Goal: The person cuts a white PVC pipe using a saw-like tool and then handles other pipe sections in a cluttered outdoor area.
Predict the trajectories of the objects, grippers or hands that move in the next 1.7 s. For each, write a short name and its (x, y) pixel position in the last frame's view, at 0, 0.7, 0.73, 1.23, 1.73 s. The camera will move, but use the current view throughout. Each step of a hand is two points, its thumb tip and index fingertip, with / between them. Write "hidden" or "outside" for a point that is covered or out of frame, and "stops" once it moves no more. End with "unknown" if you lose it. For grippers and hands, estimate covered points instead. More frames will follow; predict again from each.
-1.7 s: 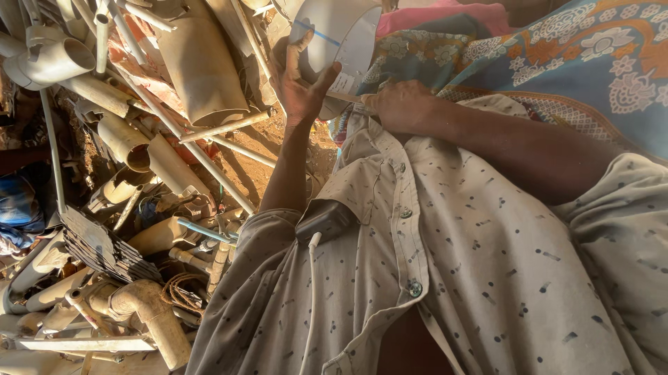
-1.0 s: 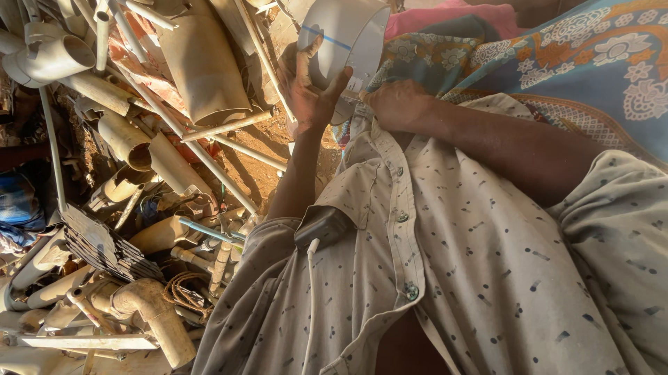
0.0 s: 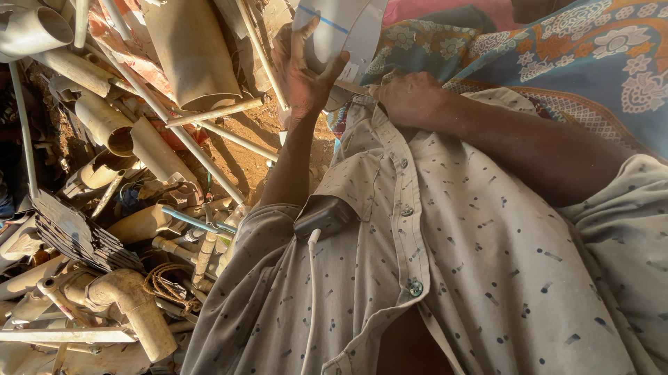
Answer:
white PVC pipe piece with blue stripe: (338, 35) (335, 33) (334, 32) (343, 33) (352, 31)
knife-like saw blade tool: (358, 90) (361, 76) (360, 76) (357, 94) (372, 98)
right hand: (388, 99)/(380, 92) (388, 84)/(377, 76) (388, 85)/(377, 77) (386, 104)/(387, 98) (386, 119)/(385, 108)

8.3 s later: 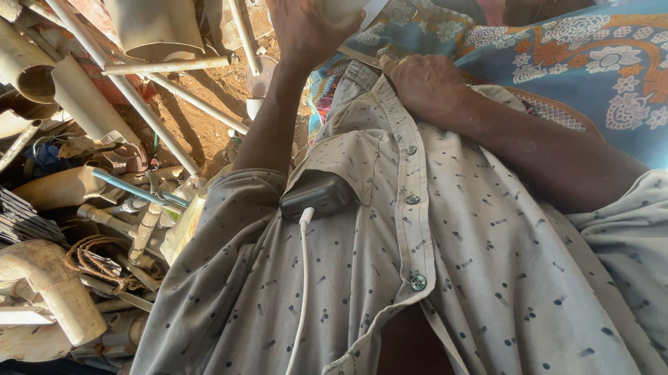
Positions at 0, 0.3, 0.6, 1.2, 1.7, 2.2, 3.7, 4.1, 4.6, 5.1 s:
knife-like saw blade tool: (363, 57) (360, 53) (347, 48) (374, 69) (361, 81) (370, 77) (379, 68) (353, 53) (372, 69) (364, 63)
right hand: (395, 76)/(392, 67) (387, 69)/(386, 59) (365, 60)/(362, 54) (404, 84)/(410, 74) (392, 101)/(397, 93) (410, 95)/(412, 86) (426, 86)/(400, 64) (392, 75)/(369, 51) (414, 98)/(391, 68) (407, 80)/(385, 60)

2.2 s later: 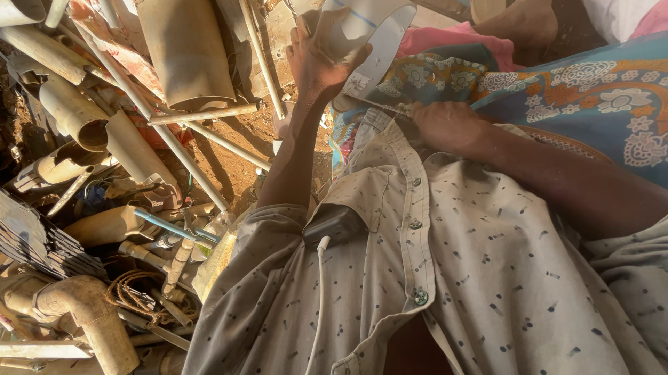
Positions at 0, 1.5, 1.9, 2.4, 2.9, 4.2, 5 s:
knife-like saw blade tool: (386, 107) (393, 98) (370, 87) (387, 99) (380, 95) (396, 98) (374, 81)
left hand: (373, 51)/(348, 14) (371, 65)/(347, 23) (366, 63)/(340, 26) (370, 62)/(347, 23) (371, 66)/(348, 24) (375, 63)/(354, 23) (369, 59)/(348, 20)
right hand: (423, 122)/(425, 115) (437, 113)/(412, 95) (405, 104)/(384, 84) (426, 124)/(404, 99) (420, 108)/(399, 92) (431, 123)/(415, 96) (399, 97)/(389, 82)

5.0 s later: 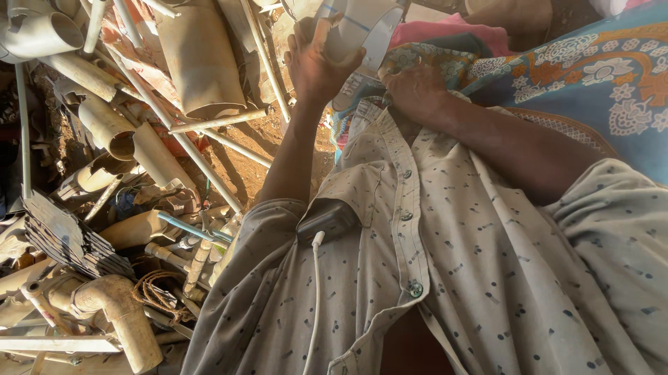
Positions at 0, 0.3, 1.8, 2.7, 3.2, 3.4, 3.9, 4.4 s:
white PVC pipe piece with blue stripe: (363, 37) (359, 29) (368, 37) (365, 35) (357, 29) (355, 32) (351, 28) (351, 28)
knife-like saw blade tool: (372, 74) (389, 81) (400, 86) (384, 77) (383, 76) (386, 66) (366, 81) (359, 89)
left hand: (364, 52)/(340, 13) (363, 49)/(339, 9) (369, 56)/(344, 13) (367, 54)/(340, 11) (360, 46)/(331, 9) (360, 50)/(330, 16) (358, 49)/(327, 14) (357, 45)/(326, 10)
right hand: (397, 89)/(388, 74) (426, 99)/(410, 76) (436, 102)/(417, 79) (415, 90)/(401, 70) (408, 92)/(407, 82) (408, 86)/(406, 72) (390, 93)/(398, 89) (381, 95)/(387, 91)

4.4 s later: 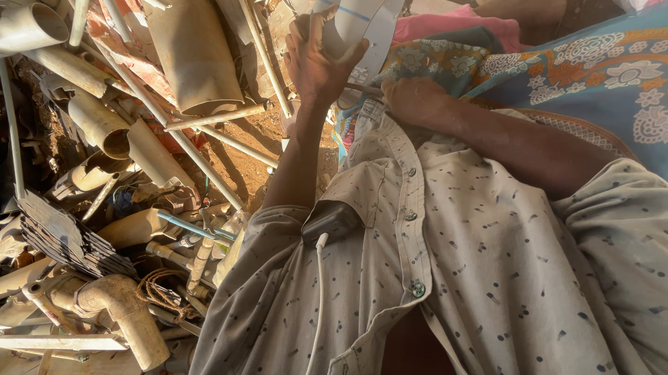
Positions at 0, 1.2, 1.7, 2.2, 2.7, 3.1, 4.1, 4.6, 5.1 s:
knife-like saw blade tool: (367, 90) (386, 67) (382, 94) (377, 92) (399, 62) (421, 59) (382, 92) (380, 92) (388, 81)
left hand: (368, 47)/(337, 11) (369, 49)/(339, 15) (368, 50)/(339, 15) (370, 45)/(341, 8) (374, 43)/(345, 3) (382, 43)/(349, 0) (368, 33)/outside (372, 34)/outside (365, 36)/(330, 1)
right hand: (389, 96)/(396, 92) (409, 80)/(415, 74) (413, 106)/(419, 97) (409, 103)/(414, 98) (422, 82)/(430, 69) (443, 81)/(461, 76) (411, 100)/(423, 95) (413, 103)/(423, 95) (427, 108)/(419, 78)

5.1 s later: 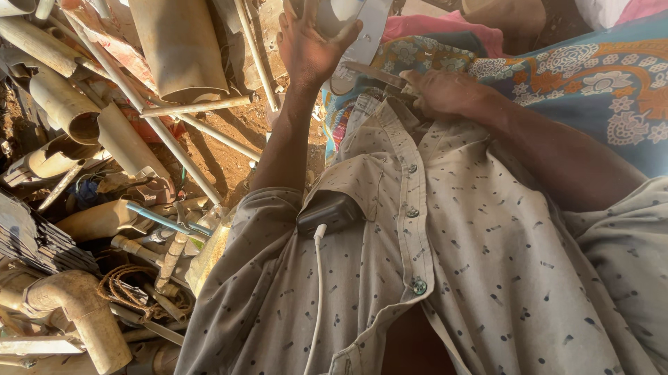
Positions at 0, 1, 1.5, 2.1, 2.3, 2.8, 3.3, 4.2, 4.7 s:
white PVC pipe piece with blue stripe: (355, 25) (371, 26) (372, 31) (367, 29) (364, 26) (359, 31) stops
knife-like saw blade tool: (380, 76) (392, 79) (374, 71) (371, 63) (373, 61) (372, 77) (359, 64) (364, 72) (374, 79)
left hand: (359, 29)/outside (370, 48)/(344, 4) (368, 54)/(348, 5) (365, 53)/(341, 9) (363, 50)/(336, 8) (357, 57)/(332, 12) (353, 54)/(330, 7) stops
right hand: (417, 104)/(410, 74) (424, 102)/(409, 80) (398, 90)/(388, 71) (395, 82)/(382, 58) (401, 84)/(388, 62) (402, 91)/(387, 70) (379, 80)/(369, 59) (393, 92)/(384, 70) (403, 104)/(395, 81)

